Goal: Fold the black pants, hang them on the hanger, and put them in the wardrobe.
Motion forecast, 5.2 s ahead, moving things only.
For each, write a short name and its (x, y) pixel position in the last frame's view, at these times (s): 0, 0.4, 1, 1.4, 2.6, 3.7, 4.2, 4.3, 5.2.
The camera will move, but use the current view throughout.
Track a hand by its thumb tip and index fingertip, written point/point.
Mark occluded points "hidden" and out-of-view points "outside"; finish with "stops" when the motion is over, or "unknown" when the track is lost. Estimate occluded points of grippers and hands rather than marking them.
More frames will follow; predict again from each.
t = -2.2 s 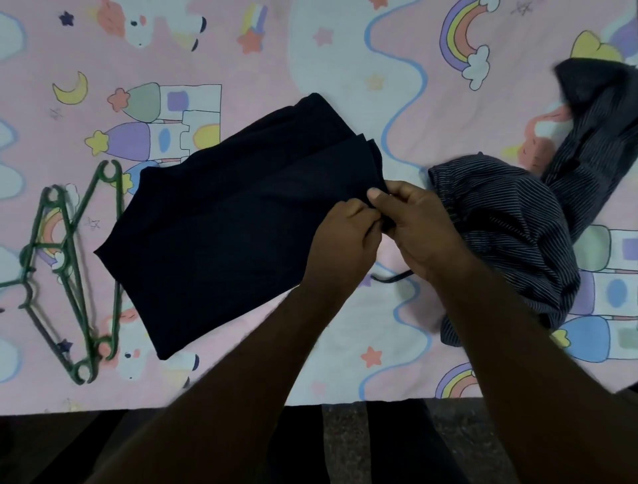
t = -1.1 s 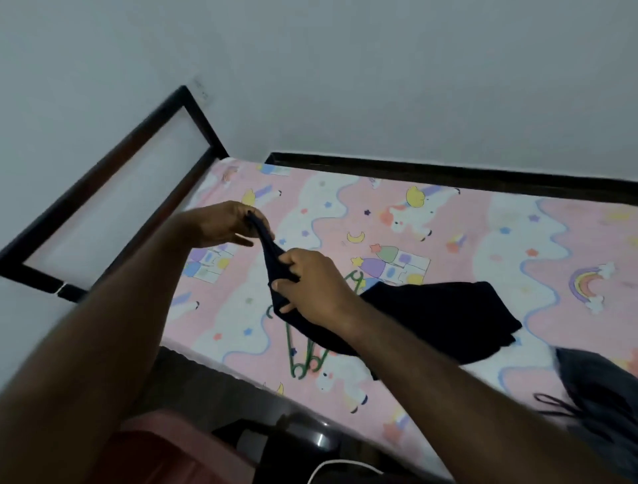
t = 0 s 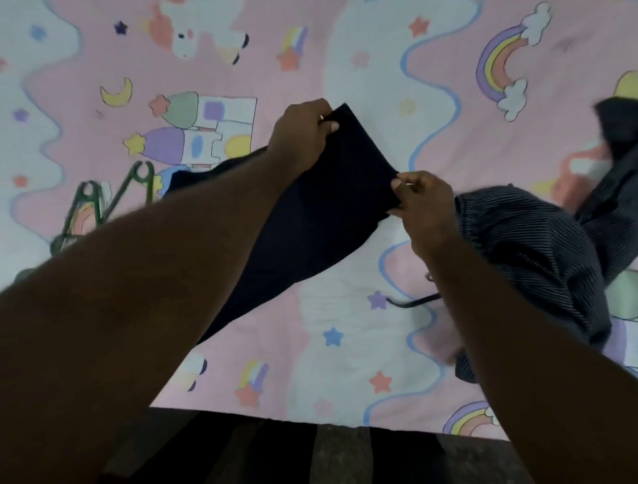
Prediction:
black pants: (294, 220) (264, 219) (259, 218) (304, 244) (319, 224) (319, 224) (319, 224) (319, 224) (346, 225)
green plastic hanger: (68, 230) (68, 230) (68, 230) (68, 230) (68, 230) (11, 298) (96, 315) (113, 314) (138, 305)
left hand: (331, 123)/(325, 126) (216, 226)/(191, 218) (141, 285)/(140, 281) (177, 304)/(177, 296) (244, 260)/(242, 231) (95, 309)/(97, 314) (203, 328)/(199, 335) (210, 324)/(206, 327) (219, 302)/(215, 276)
right hand: (396, 182)/(394, 182) (365, 175)/(388, 176) (362, 156)/(372, 148) (422, 241)/(442, 227) (243, 298)/(233, 245) (224, 320)/(203, 244) (225, 318)/(203, 245) (227, 317)/(204, 244) (176, 264)/(204, 279)

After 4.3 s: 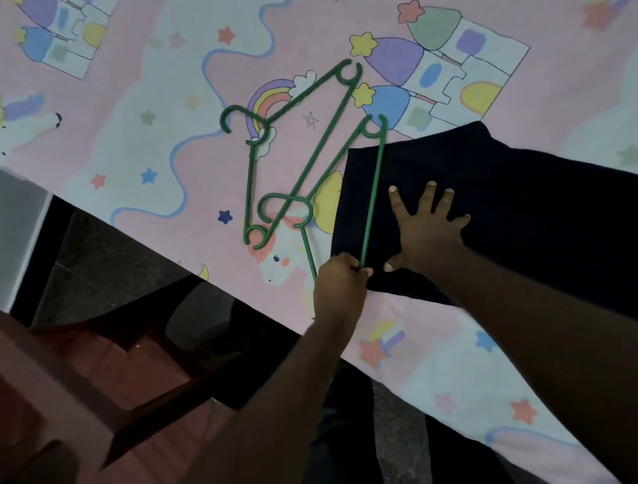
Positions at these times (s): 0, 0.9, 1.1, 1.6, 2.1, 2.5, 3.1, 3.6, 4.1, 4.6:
black pants: (518, 220) (554, 233) (553, 234) (548, 234) (543, 237) (554, 240) (551, 233) (554, 233) (544, 252) (536, 266)
green plastic hanger: (337, 215) (371, 218) (373, 217) (397, 202) (450, 203) (473, 212) (474, 221) (463, 234) (473, 237) (474, 236)
left hand: (369, 267)/(359, 268) (414, 251)/(414, 223) (389, 243)/(381, 223) (384, 247)/(389, 238) (435, 239)/(440, 230) (463, 246)/(467, 243) (459, 252)/(465, 251) (451, 259)/(434, 257) (526, 265)/(506, 271) (543, 295)/(508, 285)
right hand: (382, 268)/(394, 184) (397, 192)/(406, 220) (414, 201)/(413, 200) (421, 188)/(412, 188) outside outside outside outside (532, 181)/(544, 144) (547, 180)/(562, 154)

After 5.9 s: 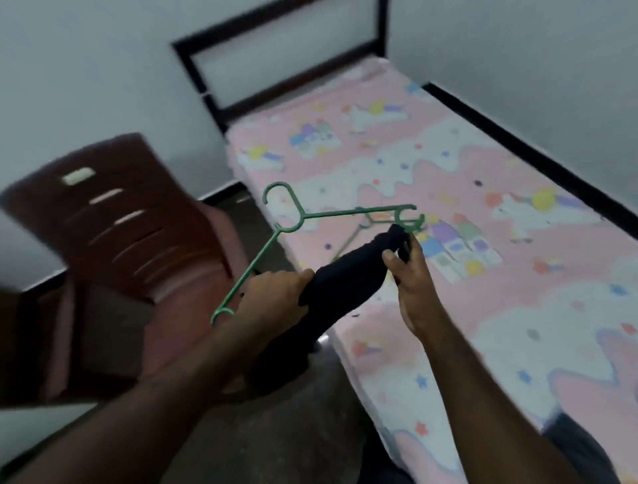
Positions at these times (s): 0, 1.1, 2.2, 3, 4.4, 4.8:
black pants: (329, 294) outside hidden hidden hidden hidden
right hand: (379, 253)/(389, 232) outside unknown

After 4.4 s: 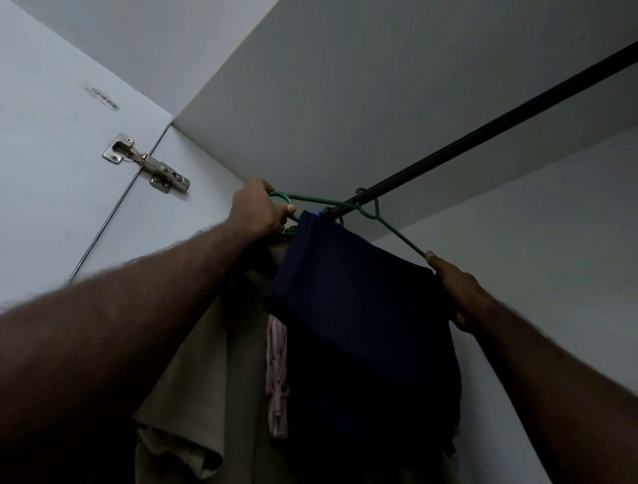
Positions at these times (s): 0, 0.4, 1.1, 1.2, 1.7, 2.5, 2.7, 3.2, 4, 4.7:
black pants: (369, 324) (382, 348) (435, 328) (430, 336) (436, 332) (419, 336) (417, 336) (433, 331) (450, 324) (425, 340)
green plastic hanger: (365, 222) (371, 229) (405, 233) (405, 233) (393, 193) (418, 178) (420, 179) (422, 182) (446, 167) (431, 221)
left hand: (293, 206)/(276, 197) (299, 219)/(276, 205) (338, 368)/(342, 356) (350, 396)/(341, 380) (467, 454)/(369, 391) (377, 398)/(334, 359) (364, 377)/(322, 341) (400, 362)/(350, 327) (414, 360)/(383, 317) (376, 365)/(343, 346)
right hand: (421, 252)/(423, 276) (420, 271)/(440, 289) (417, 392)/(406, 345) (445, 374)/(429, 356) (490, 351)/(472, 332) (498, 395)/(460, 319) (493, 430)/(459, 349) (498, 441)/(469, 351) outside/(482, 389) (484, 379)/(467, 390)

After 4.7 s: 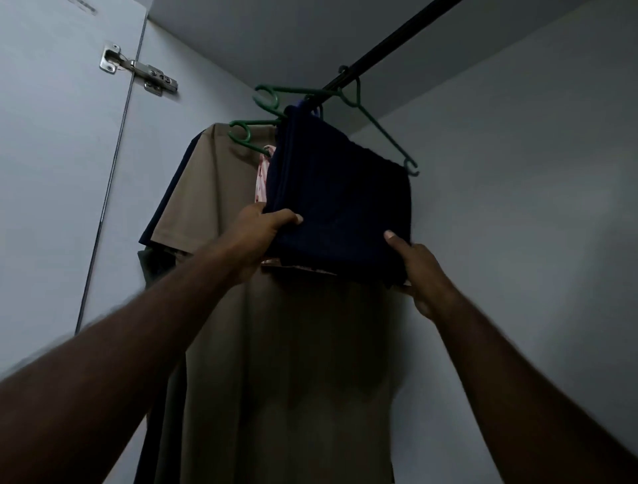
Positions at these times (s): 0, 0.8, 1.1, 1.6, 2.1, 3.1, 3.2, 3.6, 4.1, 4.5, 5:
black pants: (339, 205) (346, 211) (335, 197) (344, 214) (322, 218) (303, 218) (295, 217) (293, 214) (293, 214) hidden hidden
green plastic hanger: (346, 115) (346, 116) (334, 117) (331, 114) (302, 130) (275, 133) (270, 134) (273, 132) hidden hidden hidden
left hand: (301, 219)/(290, 211) (319, 226)/(297, 210) (328, 212)/(296, 189) (290, 97)/(283, 118) (256, 114)/(258, 130) (248, 135)/(248, 138) (256, 154)/(251, 153) (291, 298)/(284, 304) outside unknown
right hand: (384, 230)/(389, 242) (381, 258)/(383, 257) (358, 198)/(377, 183) (313, 123)/(345, 91) (277, 140)/(280, 127) (287, 144)/(310, 145) (299, 171)/(320, 165) (301, 287)/(311, 288) outside unknown

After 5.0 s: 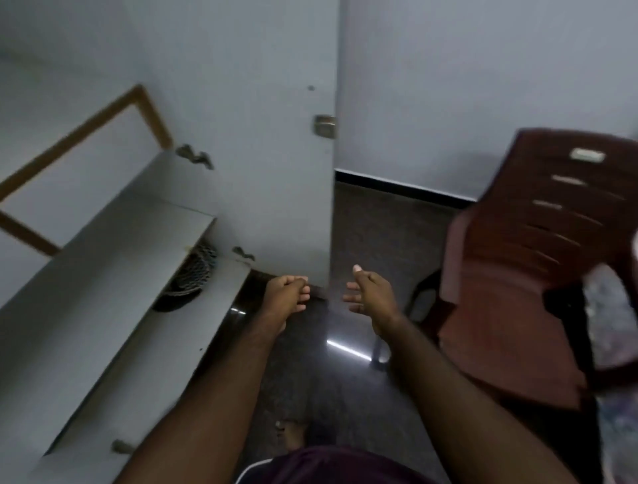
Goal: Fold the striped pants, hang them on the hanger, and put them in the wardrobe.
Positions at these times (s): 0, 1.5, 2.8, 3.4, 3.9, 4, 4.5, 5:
left hand: (304, 279)/(308, 283) outside outside outside outside outside outside outside
right hand: (354, 268)/(350, 279) outside outside outside outside outside outside outside

